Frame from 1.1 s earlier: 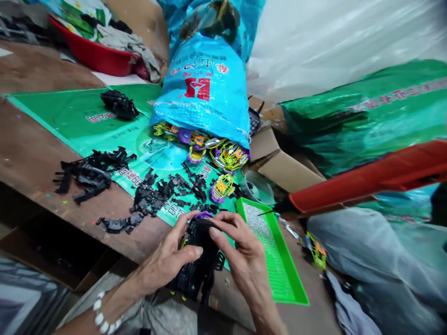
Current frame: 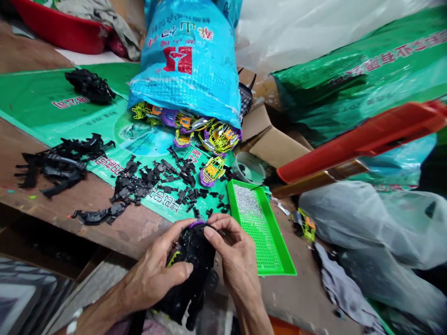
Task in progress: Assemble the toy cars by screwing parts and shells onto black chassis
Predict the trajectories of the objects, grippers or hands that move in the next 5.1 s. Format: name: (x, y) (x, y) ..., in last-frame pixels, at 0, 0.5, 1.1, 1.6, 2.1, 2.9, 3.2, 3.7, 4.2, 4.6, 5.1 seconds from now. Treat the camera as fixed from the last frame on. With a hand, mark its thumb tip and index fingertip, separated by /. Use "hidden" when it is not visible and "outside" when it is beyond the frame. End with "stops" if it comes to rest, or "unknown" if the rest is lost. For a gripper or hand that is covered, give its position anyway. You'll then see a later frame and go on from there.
toy car with black chassis and purple shell: (187, 274) (188, 278) (192, 285) (181, 306) outside outside outside outside outside (170, 334) outside
black rounded front plate: (198, 234) (200, 240) (205, 248) (192, 284) (177, 329) (183, 320) (183, 323) (181, 327) (184, 319) (177, 315) (175, 316)
left hand: (187, 266)/(195, 223) (188, 274)/(195, 229) (192, 288)/(204, 238) (197, 262)/(193, 276) outside/(189, 315) (176, 319)/(190, 314) (174, 317)/(186, 314) (176, 316)/(181, 326) (178, 311)/(176, 327) (174, 310)/(174, 319) (170, 306)/(171, 320)
right hand: (206, 229)/(212, 232) (208, 238)/(214, 242) (215, 249)/(221, 254) (194, 273)/(205, 281) outside (189, 327)/(194, 307) (191, 332)/(192, 332) outside (182, 333)/(180, 310) (185, 325)/(177, 310) (181, 321)/(171, 312)

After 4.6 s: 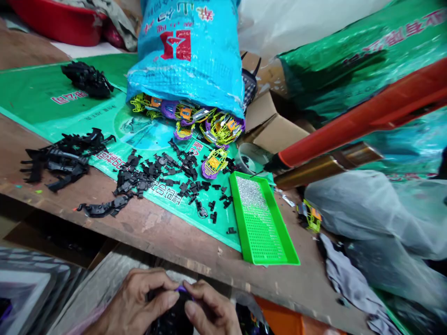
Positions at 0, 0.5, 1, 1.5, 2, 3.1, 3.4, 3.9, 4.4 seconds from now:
toy car with black chassis and purple shell: (175, 316) outside outside outside outside outside outside outside (183, 274)
black rounded front plate: (182, 300) (179, 301) (179, 297) (180, 298) (179, 304) (180, 309) (181, 308) (188, 293) (211, 230)
left hand: (178, 295)/(178, 304) (175, 292)/(176, 304) (168, 286)/(168, 304) (171, 297)/(179, 295) (173, 305)/(175, 314) (170, 308)/(182, 310) (172, 302)/(180, 308) (178, 282)/(187, 283) (173, 232)/(190, 217)
right hand: (189, 308)/(181, 295) (185, 305)/(176, 297) (188, 299)/(177, 283) (185, 303)/(179, 281) (186, 316)/(173, 291) (189, 321)/(176, 299) (188, 319)/(176, 297) (195, 299)/(188, 280) (218, 236)/(208, 223)

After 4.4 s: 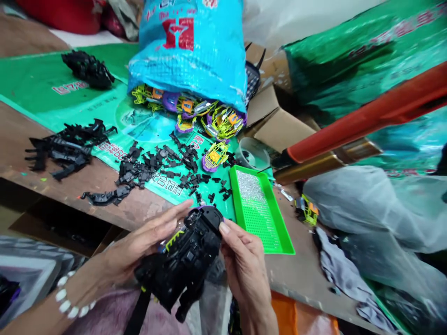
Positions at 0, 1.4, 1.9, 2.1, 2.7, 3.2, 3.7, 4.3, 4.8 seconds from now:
toy car with black chassis and purple shell: (184, 259) hidden (176, 226) (175, 226) (175, 226) (176, 228) (177, 224) (166, 206) (161, 205)
right hand: (217, 224)/(208, 213) (206, 192)/(202, 186) (192, 198)/(190, 204) (191, 200)/(190, 205) (193, 199)/(195, 206) (189, 203)/(194, 213) (199, 195)/(192, 201) (206, 196)/(204, 194) (209, 192)/(202, 194)

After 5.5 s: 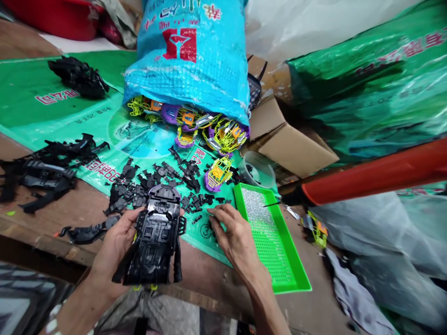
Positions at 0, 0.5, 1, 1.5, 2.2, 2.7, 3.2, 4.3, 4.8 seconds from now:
toy car with black chassis and purple shell: (154, 237) (156, 238) (161, 235) (164, 228) (175, 233) (173, 236) (171, 241) (64, 204) (33, 210)
black curved bumper piece: (82, 234) (82, 234) (82, 234) (82, 234) (82, 234) (82, 234) (82, 234) hidden (85, 244)
small black plastic clip: hidden hidden (203, 188) (213, 212) (183, 270) (170, 274) (172, 284) hidden hidden
left hand: (148, 210)/(161, 199) (155, 211)/(168, 204) (152, 210)/(168, 203) (155, 204)/(172, 200) (157, 210)/(178, 206) (155, 219)/(151, 213) (158, 246)/(147, 221) (26, 191)/(50, 177) outside
right hand: (212, 217)/(204, 214) (205, 200)/(197, 196) (205, 196)/(201, 191) (215, 219)/(215, 218) (183, 277)/(185, 284) (171, 280)/(170, 303) (170, 290)/(167, 301) (129, 260)/(119, 253) (97, 230)/(97, 241)

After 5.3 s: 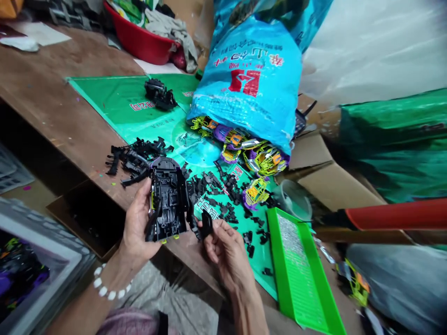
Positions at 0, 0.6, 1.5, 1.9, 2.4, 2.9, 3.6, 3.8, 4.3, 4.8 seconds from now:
toy car with black chassis and purple shell: (166, 200) (151, 189) (178, 201) (215, 218) (232, 233) (237, 234) (238, 230) (239, 229) (241, 233) (240, 235)
black curved bumper piece: (206, 224) (199, 230) (208, 233) (216, 260) (241, 278) (241, 277) (245, 271) (245, 270) (245, 271) (249, 274)
left hand: (153, 183)/(165, 177) (134, 171)/(151, 161) (164, 180)/(171, 173) (201, 194)/(215, 197) (215, 207)/(239, 221) (218, 209)/(245, 223) (221, 206)/(243, 216) (221, 207)/(244, 216) (226, 210)/(247, 220) (223, 212)/(246, 223)
right hand: (214, 220)/(213, 228) (211, 234)/(208, 246) (213, 241)/(206, 235) (218, 260)/(220, 259) (241, 272)/(254, 279) (243, 270)/(247, 277) (254, 269)/(249, 270) (254, 267)/(250, 271) (255, 268)/(255, 266) (255, 267)/(259, 266)

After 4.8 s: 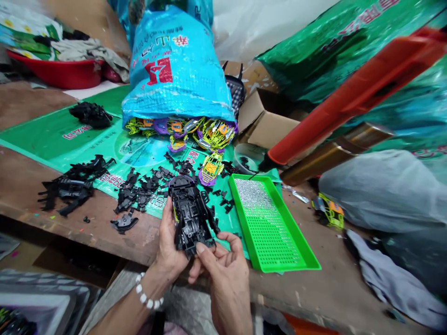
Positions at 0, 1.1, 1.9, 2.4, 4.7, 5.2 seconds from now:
toy car with black chassis and purple shell: (191, 216) (226, 263) (234, 270) (222, 267) hidden hidden
red electric screwdriver: (346, 100) (346, 100) (346, 100) (346, 100) (425, 177) (433, 176)
left hand: (172, 201)/(192, 202) (221, 226)/(235, 229) (228, 234)/(233, 220) (221, 228)/(227, 224) unknown
right hand: (198, 238)/(216, 237) (237, 224)/(234, 217) (248, 232)/(242, 232) (286, 188)/(293, 185) (317, 187)/(344, 179) (316, 187)/(340, 189)

